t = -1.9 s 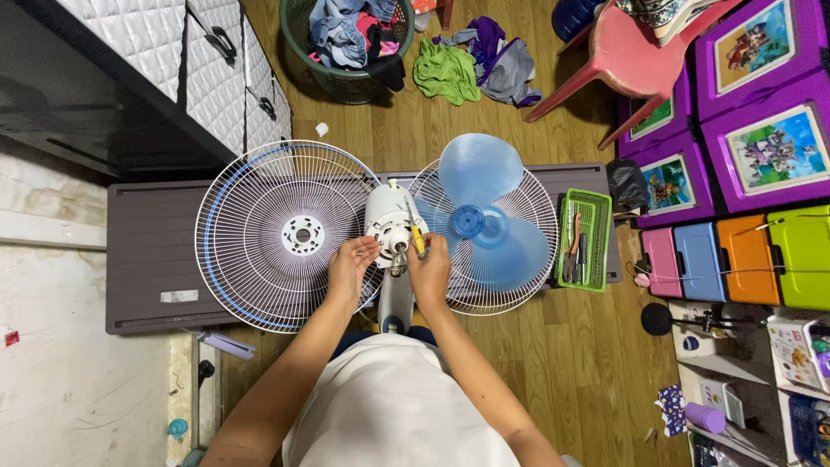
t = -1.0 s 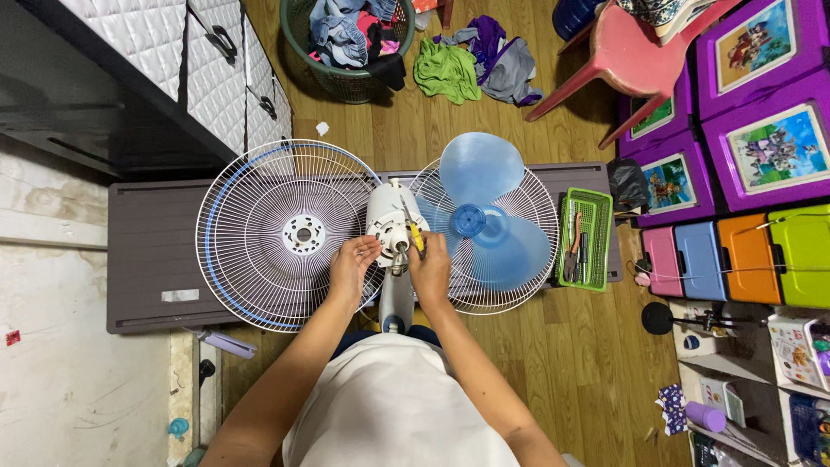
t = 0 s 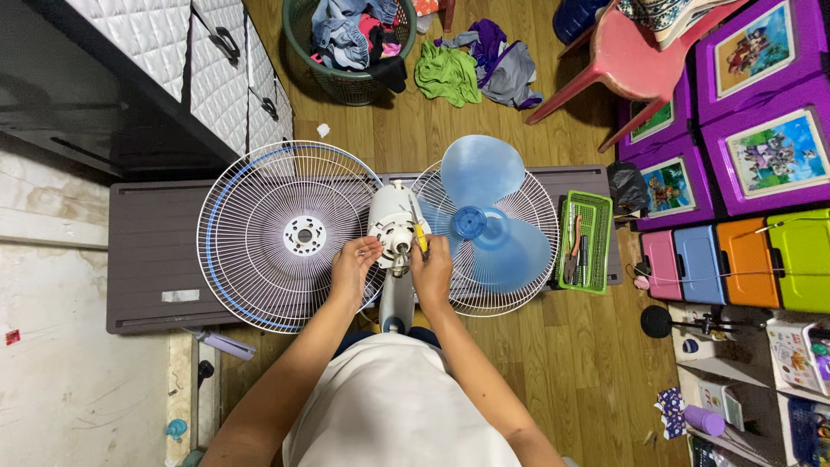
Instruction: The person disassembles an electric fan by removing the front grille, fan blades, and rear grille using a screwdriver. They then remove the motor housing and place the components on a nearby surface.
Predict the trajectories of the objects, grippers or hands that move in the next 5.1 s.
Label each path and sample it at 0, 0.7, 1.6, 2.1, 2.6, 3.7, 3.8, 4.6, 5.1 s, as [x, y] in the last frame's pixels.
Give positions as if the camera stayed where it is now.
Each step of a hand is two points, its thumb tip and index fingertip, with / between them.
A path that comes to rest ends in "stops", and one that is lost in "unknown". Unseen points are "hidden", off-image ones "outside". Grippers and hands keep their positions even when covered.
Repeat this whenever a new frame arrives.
yellow-handled screwdriver: [420, 236] [417, 236] [436, 240] [422, 236] [466, 237] [414, 282] [413, 282] [374, 264] [393, 268]
small metal screws: hidden hidden hidden hidden [405, 248] [432, 257] [430, 259] [483, 262] [525, 288]
left hand: [357, 239]/[373, 240] [358, 238]/[373, 239] [357, 239]/[367, 238] [386, 224]/[416, 215] [391, 223]/[420, 215] [417, 232]/[451, 226] [417, 233]/[453, 228] [365, 211]/[394, 202] [392, 219]/[415, 214]
right hand: [415, 244]/[423, 239] [414, 249]/[422, 242] [424, 248]/[425, 248] [413, 251]/[417, 241] [471, 235]/[448, 238] [447, 241]/[429, 233] [444, 242]/[428, 232] [499, 263]/[481, 246] [527, 291]/[526, 278]

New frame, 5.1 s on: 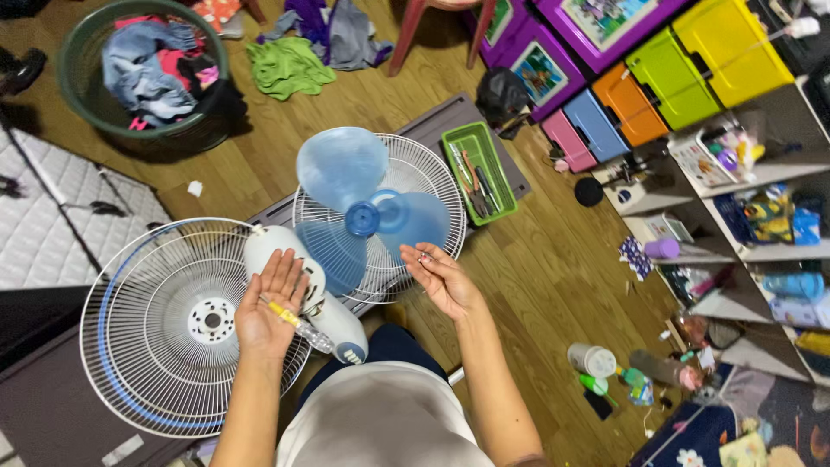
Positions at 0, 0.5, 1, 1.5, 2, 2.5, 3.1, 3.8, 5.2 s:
yellow-handled screwdriver: [287, 315] [288, 307] [286, 301] [293, 296] [308, 296] [322, 282] [313, 275] [335, 309] [293, 321]
small metal screws: [423, 258] [491, 243] hidden hidden hidden hidden hidden hidden hidden
left hand: [254, 273]/[280, 252] [267, 263]/[291, 249] [265, 262]/[291, 246] [272, 259]/[299, 244] [287, 255]/[307, 245] [298, 241]/[320, 229] [289, 244]/[311, 226] [253, 279]/[248, 261] [257, 267]/[265, 254]
right hand: [425, 260]/[419, 248] [498, 238]/[494, 230] [508, 188]/[496, 183] [491, 179]/[482, 178] [492, 177]/[483, 176] [468, 189]/[454, 188] [329, 284]/[333, 285] [349, 307]/[355, 324] [304, 318]/[301, 336]

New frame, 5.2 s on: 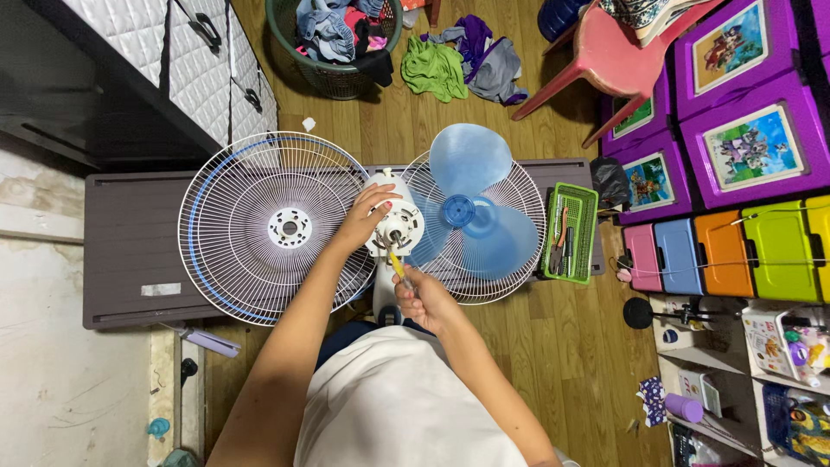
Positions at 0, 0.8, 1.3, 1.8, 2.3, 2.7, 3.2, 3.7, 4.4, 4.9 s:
left hand: [390, 206]/[398, 200] [388, 206]/[395, 200] [388, 205]/[396, 199] [373, 209]/[384, 196] [362, 237]/[355, 221] [364, 240]/[355, 225] [366, 243]/[363, 233] [365, 244]/[363, 235] [364, 242]/[370, 244] [364, 238]/[375, 241]
right hand: [406, 268]/[398, 280] [394, 262]/[403, 272] [390, 263]/[406, 273] [394, 268]/[412, 265] [393, 267]/[404, 268] [388, 263]/[405, 272] [390, 264]/[406, 272] [391, 266]/[409, 270] [392, 263]/[405, 271] [397, 273]/[397, 262]

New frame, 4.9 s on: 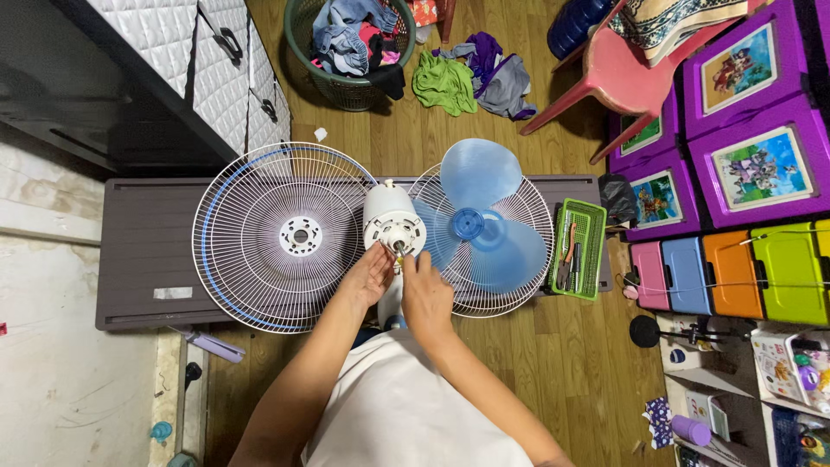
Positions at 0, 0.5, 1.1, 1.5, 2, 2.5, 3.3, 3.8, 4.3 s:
yellow-handled screwdriver: [399, 261] [399, 262] [400, 262] [399, 263] [400, 262] [404, 263] [411, 277] [442, 249] [434, 238]
right hand: [412, 279]/[412, 268] [415, 279]/[413, 268] [412, 277]/[413, 269] [406, 277]/[411, 271] [411, 278]/[413, 270] [408, 277]/[415, 268] [412, 287]/[420, 272] [428, 256]/[437, 256] [420, 247]/[431, 242]

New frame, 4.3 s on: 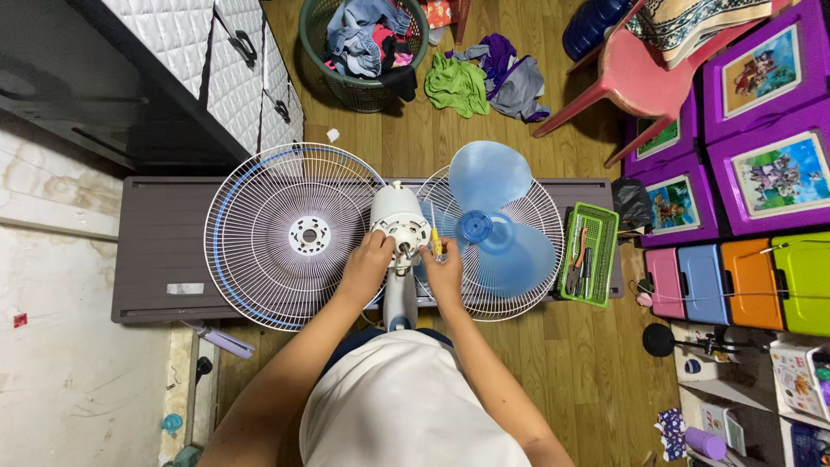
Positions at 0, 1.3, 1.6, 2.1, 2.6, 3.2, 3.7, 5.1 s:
yellow-handled screwdriver: [436, 240] [454, 236] [452, 236] [509, 251] [599, 313] [609, 348] [614, 350] [495, 255]
white fan motor with stand: [399, 239] [399, 239] [399, 239] [399, 239] [399, 239] [399, 239] [399, 239] [410, 254]
small metal fastener: hidden [413, 249] [431, 240] [473, 250] hidden hidden hidden hidden
left hand: [387, 254]/[388, 246] [392, 240]/[395, 238] [416, 242]/[424, 236] [459, 245]/[467, 244] [535, 269]/[540, 270] [574, 270]/[576, 269] [580, 270]/[579, 271] [405, 253]/[397, 232]
right hand: [422, 248]/[433, 243] [437, 235]/[435, 240] [444, 246]/[439, 244] [490, 256]/[483, 254] [582, 305]/[571, 293] [603, 337]/[595, 323] [609, 339]/[599, 326] [481, 256]/[472, 247]

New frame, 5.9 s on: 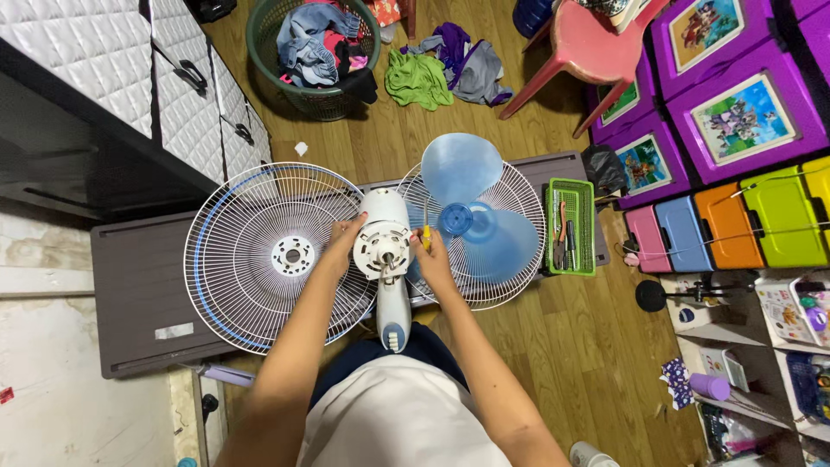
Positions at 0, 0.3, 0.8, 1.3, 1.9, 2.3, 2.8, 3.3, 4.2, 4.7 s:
yellow-handled screwdriver: [427, 236] [434, 244] [434, 266] [421, 307] [373, 382] [370, 449] [414, 438] [418, 457] outside outside
white fan motor with stand: [384, 248] [391, 253] [390, 282] [381, 330] [336, 398] [331, 452] [376, 449] outside outside outside
left hand: [364, 216]/[363, 224] [370, 223]/[396, 239] [365, 259]/[391, 272] [346, 321]/[380, 318] [297, 410]/[334, 388] outside/[329, 443] outside/[368, 441] outside/[375, 466] outside outside
right hand: [413, 239]/[413, 234] [420, 246]/[422, 242] [420, 274]/[421, 269] [407, 319]/[407, 313] [356, 397]/[354, 376] [351, 466]/[345, 449] [400, 462]/[386, 436] outside/[392, 457] outside outside

